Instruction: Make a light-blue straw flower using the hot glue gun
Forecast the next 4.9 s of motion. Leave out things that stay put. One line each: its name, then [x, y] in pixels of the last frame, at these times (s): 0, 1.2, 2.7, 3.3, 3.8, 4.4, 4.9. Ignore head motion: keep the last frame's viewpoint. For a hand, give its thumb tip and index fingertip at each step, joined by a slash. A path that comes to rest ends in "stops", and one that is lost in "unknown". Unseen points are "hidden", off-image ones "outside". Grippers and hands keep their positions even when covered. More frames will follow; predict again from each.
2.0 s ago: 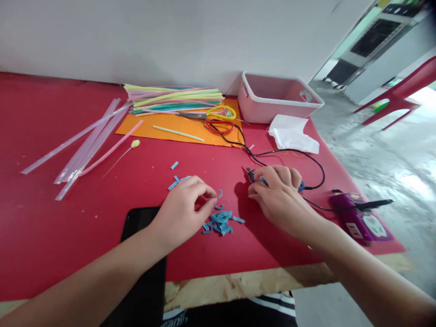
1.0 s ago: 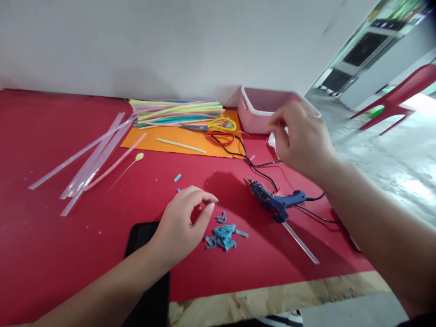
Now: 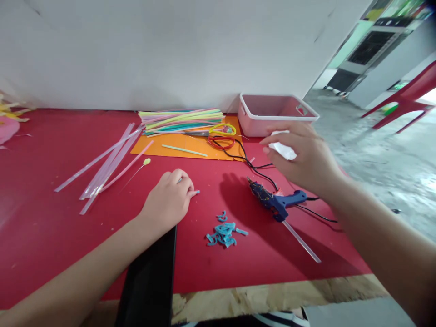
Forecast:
short light-blue straw piece: [196, 193] [224, 204] [238, 213] [234, 211] [230, 212] stops
left hand: [193, 190]/[191, 193] [218, 203]/[219, 211] [230, 217]/[229, 222] [226, 216]/[223, 222] [223, 218]/[221, 224] [223, 219]/[221, 226] [222, 221]/[220, 227]
right hand: [268, 150]/[261, 148] [229, 203]/[232, 209] [238, 217]/[237, 211] [235, 213]/[234, 211] [236, 215]/[233, 214] [237, 214]/[234, 217] [236, 215]/[233, 214]

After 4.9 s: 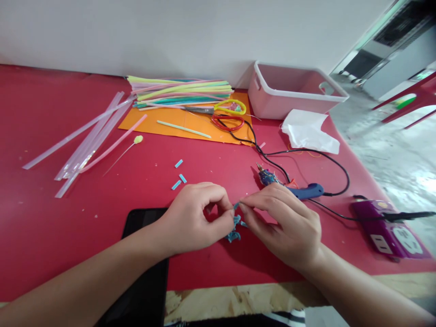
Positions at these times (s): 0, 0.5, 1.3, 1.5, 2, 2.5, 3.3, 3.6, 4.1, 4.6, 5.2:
blue hot glue gun: [283, 186] [283, 186] [283, 186] [283, 186] [283, 186] [283, 186] [283, 186] [283, 186] [283, 186] [283, 186] [284, 195]
short light-blue straw piece: [236, 206] [235, 205] [239, 208] [237, 210] [239, 208] [242, 202] [243, 213] [243, 215] [251, 235] [252, 233] [225, 178]
left hand: [226, 215]/[224, 222] [228, 212]/[224, 222] [229, 215]/[226, 225] [230, 217]/[226, 226] [231, 214]/[225, 221] [233, 208]/[234, 204] [234, 215]/[235, 219] [240, 217]/[236, 223] [243, 233]/[244, 238] [241, 232]/[243, 238] [222, 183]/[222, 187]
right hand: [244, 209]/[242, 208] [246, 206]/[243, 208] [240, 210]/[242, 206] [242, 213]/[243, 211] [241, 216]/[244, 209] [246, 205]/[246, 208] [245, 214]/[248, 217] [244, 224]/[248, 217] [253, 225]/[253, 233] [257, 229]/[256, 233] [306, 198]/[282, 185]

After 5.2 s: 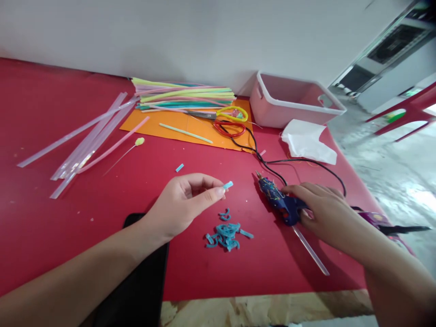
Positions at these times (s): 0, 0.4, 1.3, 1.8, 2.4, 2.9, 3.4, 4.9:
blue hot glue gun: [283, 203] [292, 193] [277, 213] [277, 215] [288, 216] [282, 218] [281, 219] [281, 221]
short light-blue straw piece: [228, 185] [227, 172] [233, 180] [233, 182] [233, 183] [234, 186] stops
left hand: [224, 191]/[224, 195] [226, 177]/[224, 180] [230, 187]/[227, 185] [234, 187]/[227, 190] [233, 188]/[225, 191] [235, 191]/[227, 194] stops
right hand: [305, 208]/[281, 194] [285, 201]/[286, 185] [268, 214]/[263, 205] [268, 216]/[263, 205] [271, 209]/[269, 204] [269, 216]/[264, 207] [269, 214]/[264, 209] [270, 213]/[264, 211]

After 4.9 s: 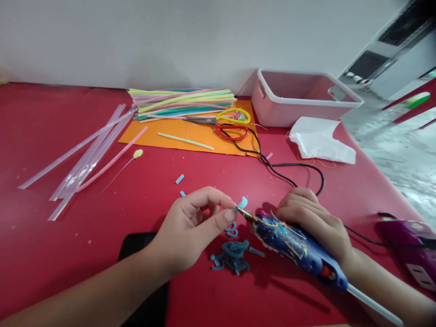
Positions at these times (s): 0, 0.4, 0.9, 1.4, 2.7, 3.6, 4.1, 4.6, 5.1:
blue hot glue gun: [298, 246] [299, 247] [301, 248] [303, 246] [300, 245] [300, 240] [301, 241] [305, 240] [301, 243]
right hand: [284, 231]/[276, 228] [285, 235]/[276, 228] [284, 234]/[276, 225] [285, 231]/[280, 226] [285, 229]/[277, 225] [289, 224]/[280, 221] [288, 226]/[280, 223] stops

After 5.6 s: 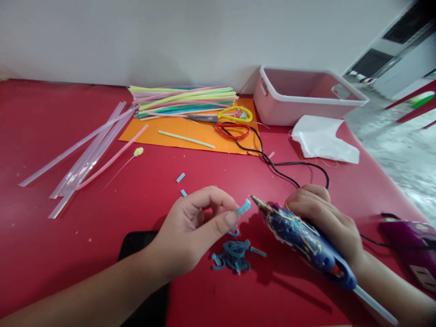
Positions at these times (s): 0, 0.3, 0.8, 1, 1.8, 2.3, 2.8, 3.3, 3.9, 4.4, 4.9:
blue hot glue gun: [309, 241] [304, 244] [303, 242] [306, 238] [301, 244] [307, 237] [297, 243] [294, 241] [295, 241] [296, 241] [283, 225]
short light-blue straw piece: [244, 207] [243, 209] [243, 209] [244, 207] [243, 207] [242, 205] [242, 202] [241, 202] [241, 202] [241, 202] [250, 214]
left hand: [241, 213]/[235, 217] [241, 213]/[235, 218] [242, 214]/[236, 219] [240, 215]/[233, 219] [241, 213]/[237, 217] [239, 211]/[234, 216] [240, 211]/[231, 218] [241, 211]/[231, 216] [240, 211]/[232, 216] [240, 211]/[233, 214] [245, 223]/[241, 230]
right hand: [290, 221]/[283, 220] [290, 228]/[282, 223] [290, 225]/[280, 222] [289, 223]/[285, 220] [289, 227]/[279, 224] [290, 221]/[283, 217] [287, 227]/[277, 224] [285, 226]/[275, 223] [285, 227]/[276, 222] [285, 226]/[276, 221] [277, 222]/[270, 208]

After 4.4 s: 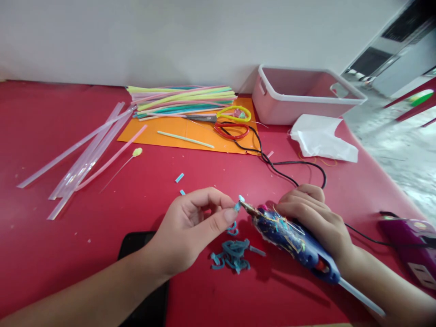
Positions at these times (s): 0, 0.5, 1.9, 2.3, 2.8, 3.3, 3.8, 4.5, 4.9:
blue hot glue gun: [294, 240] [282, 224] [270, 211] [270, 211] [270, 211] [270, 211] [269, 216] [276, 235] [273, 234]
short light-blue straw piece: [240, 202] [248, 213] [271, 274] [283, 271] [263, 272] [261, 255] [234, 195] [227, 193] [228, 194]
left hand: [239, 211]/[232, 214] [243, 223]/[240, 229] [250, 255]/[269, 274] [245, 242]/[261, 251] [265, 270]/[252, 278] [255, 258]/[249, 271] [229, 200]/[233, 210] [222, 198]/[220, 214] [221, 199]/[220, 218]
right hand: [284, 225]/[275, 220] [275, 221]/[269, 208] [277, 278]/[275, 279] [297, 268]/[289, 277] [286, 264]/[269, 270] [283, 250]/[270, 255] [296, 210]/[268, 200] [292, 229]/[272, 219] [294, 225]/[268, 217]

